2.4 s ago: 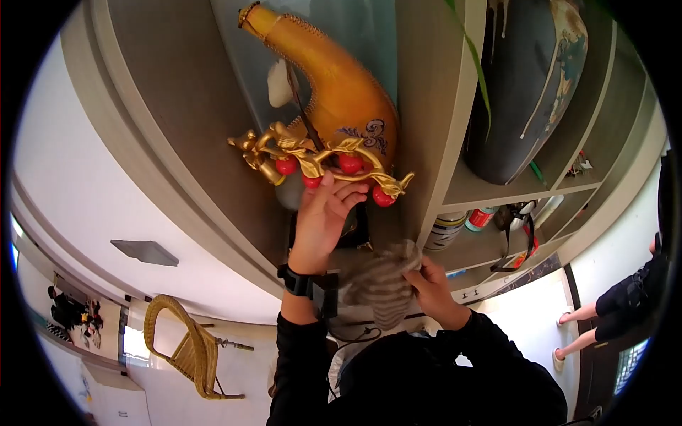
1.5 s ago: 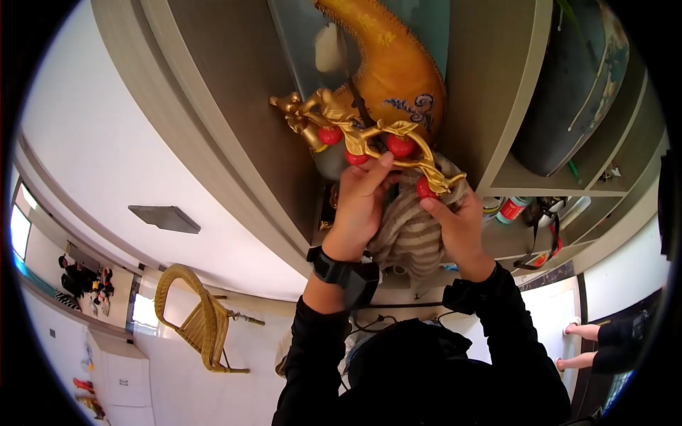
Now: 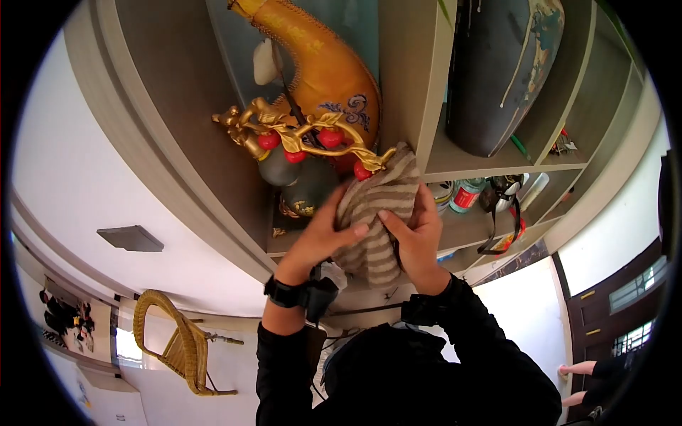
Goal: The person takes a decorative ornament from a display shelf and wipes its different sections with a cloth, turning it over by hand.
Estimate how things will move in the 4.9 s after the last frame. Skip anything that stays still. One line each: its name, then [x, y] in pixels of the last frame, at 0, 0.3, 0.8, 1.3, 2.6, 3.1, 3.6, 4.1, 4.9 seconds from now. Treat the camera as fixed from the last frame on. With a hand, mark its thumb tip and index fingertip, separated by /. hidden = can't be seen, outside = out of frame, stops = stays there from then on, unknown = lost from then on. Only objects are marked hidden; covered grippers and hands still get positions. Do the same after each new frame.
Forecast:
striped brown cloth: [378, 218] [374, 220] [366, 223] [355, 210] [366, 203] [364, 213] [370, 212] [351, 218] [356, 207]
left hand: [360, 213]/[357, 186] [368, 237]/[368, 209] [355, 239]/[355, 197] [330, 206]/[341, 174] [344, 180]/[351, 164] [341, 195]/[358, 171] [333, 178]/[348, 165] [321, 188]/[349, 170] [335, 172]/[355, 166]
right hand: [383, 212]/[404, 175] [388, 212]/[410, 165] [384, 171]/[376, 153] [386, 163]/[378, 152] [382, 174]/[376, 160] [385, 166]/[378, 155] [381, 169]/[389, 178] [381, 169]/[381, 176] [382, 170]/[379, 175]

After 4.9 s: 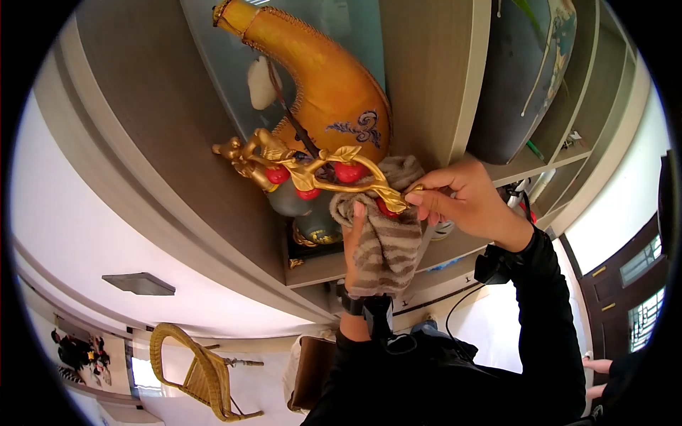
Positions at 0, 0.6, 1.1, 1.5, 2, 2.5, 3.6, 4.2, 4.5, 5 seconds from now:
striped brown cloth: [382, 234] [333, 241] [330, 230] [320, 226] [296, 219] [300, 219] [309, 237] [351, 230] [354, 216] [353, 230]
left hand: [356, 202]/[374, 189] [280, 224]/[313, 188] [299, 216]/[316, 195] [297, 209]/[316, 188] [274, 209]/[286, 191] [281, 201]/[294, 185] [293, 236]/[304, 215] [320, 219]/[333, 194] [327, 196]/[342, 168] [326, 197]/[341, 173]

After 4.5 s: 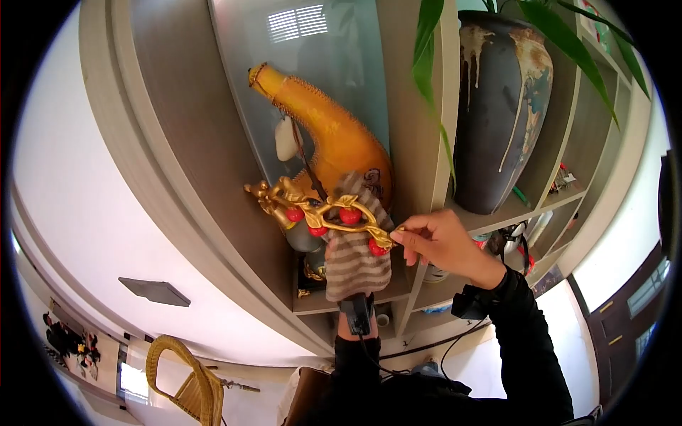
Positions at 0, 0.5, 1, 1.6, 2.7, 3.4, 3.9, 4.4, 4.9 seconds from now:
golden branch ornament with red fruits: [314, 213] [316, 213] [314, 213] [310, 209] [309, 205] [303, 195] [325, 264] [288, 341] [210, 373]
striped brown cloth: [356, 253] [354, 264] [350, 273] [358, 247] [356, 235] [358, 239] [369, 309] [320, 350] [259, 381]
left hand: [335, 235]/[349, 213] [334, 236]/[347, 218] [318, 272]/[334, 246] [364, 239]/[357, 222] [324, 237]/[340, 213] [327, 236]/[346, 215] [367, 296]/[344, 273] [313, 348]/[287, 335] [235, 372]/[226, 360]
right hand: [396, 238]/[399, 250] [396, 234]/[403, 247] [396, 231]/[398, 242] [397, 230]/[402, 244] [395, 240]/[397, 249] [405, 251]/[400, 247] [407, 303]/[389, 295] [377, 287]/[376, 260] [333, 276]/[354, 232]

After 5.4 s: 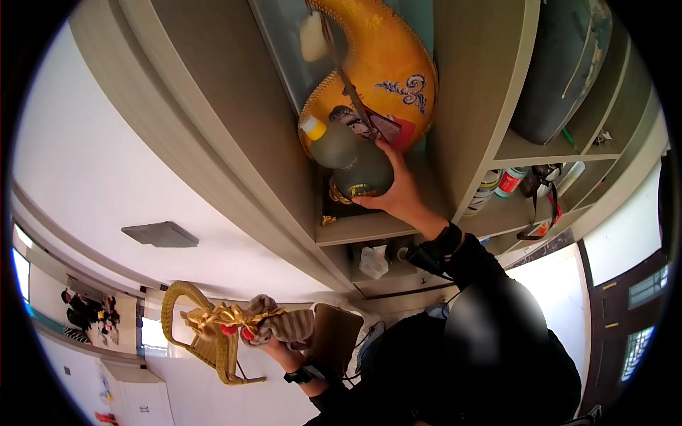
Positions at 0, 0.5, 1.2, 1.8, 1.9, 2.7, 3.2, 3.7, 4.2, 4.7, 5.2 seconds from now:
golden branch ornament with red fruits: [232, 318] [240, 310] [278, 288] [430, 224] [450, 224] [491, 224] [491, 238] [451, 261] [430, 295] [503, 298] [566, 311]
striped brown cloth: [281, 324] [287, 319] [327, 316] [419, 294] [428, 289] [418, 280] [349, 304] [357, 283] [372, 296] [442, 309] [520, 310]
left hand: [266, 323]/[251, 315] [276, 318]/[265, 309] [318, 316]/[315, 307] [430, 284]/[412, 261] [440, 282]/[424, 257] [420, 272]/[407, 254] [354, 298]/[329, 282] [368, 292]/[352, 273] [367, 280]/[356, 265] [446, 314]/[450, 301] [520, 293]/[513, 279]
right hand: [359, 199]/[379, 144] [361, 202]/[382, 143] [403, 244]/[411, 219] [445, 279]/[444, 251] [451, 277]/[451, 248] [485, 253]/[478, 239] [504, 242]/[482, 232] [454, 286]/[450, 273] [434, 311]/[437, 293] [504, 321]/[500, 308] [564, 331]/[560, 320]

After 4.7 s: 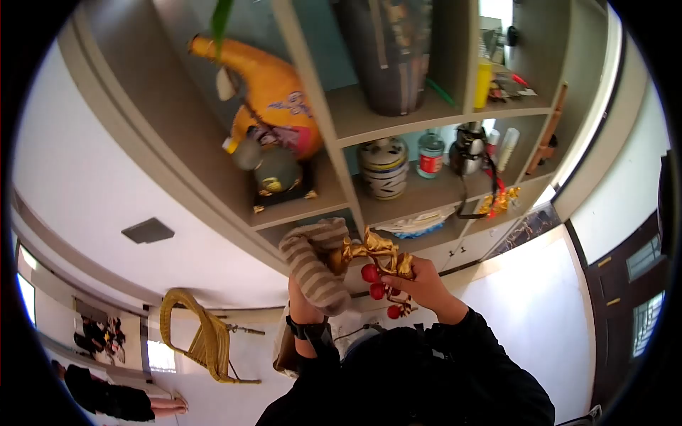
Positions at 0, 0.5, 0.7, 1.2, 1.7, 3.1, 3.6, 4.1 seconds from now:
golden branch ornament with red fruits: [382, 257] [477, 274] [487, 276] [502, 282] [520, 293] [542, 294] [556, 299] [558, 301]
striped brown cloth: [315, 262] [418, 273] [443, 275] [465, 283] [465, 305] [518, 271] [542, 279] [525, 271]
left hand: [318, 267]/[323, 256] [405, 254]/[400, 242] [433, 259]/[436, 242] [457, 273]/[460, 259] [467, 284]/[456, 270] [516, 259]/[514, 251] [537, 271]/[538, 259] [519, 257]/[521, 247]
right hand: [383, 278]/[385, 268] [476, 296]/[474, 285] [497, 302]/[495, 283] [523, 321]/[508, 304] [548, 322]/[549, 305] [564, 319]/[572, 304] [575, 329]/[585, 315] [577, 328]/[586, 315]

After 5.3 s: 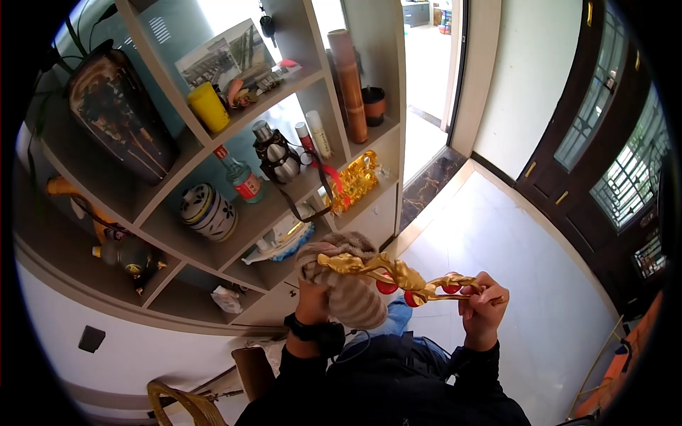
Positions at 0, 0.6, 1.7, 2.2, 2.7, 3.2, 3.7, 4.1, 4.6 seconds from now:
golden branch ornament with red fruits: [400, 276] [395, 260] [376, 266] [385, 280] [385, 265] [411, 229] [379, 252] [356, 269] [382, 241]
striped brown cloth: [344, 283] [298, 245] [297, 256] [348, 273] [350, 274] [330, 269] [355, 303] [341, 302] [353, 289]
left hand: [342, 272]/[333, 252] [292, 246]/[294, 222] [271, 248]/[265, 230] [363, 274]/[350, 246] [349, 266]/[338, 251] [324, 269]/[328, 251] [354, 286]/[364, 270] [343, 286]/[354, 266] [347, 288]/[359, 266]
right hand: [473, 294]/[477, 302] [459, 294]/[458, 299] [439, 278]/[439, 278] [402, 309]/[406, 310] [403, 314]/[399, 313] [466, 280]/[473, 276] [437, 294]/[446, 291] [420, 315]/[432, 314] [430, 305]/[431, 307]

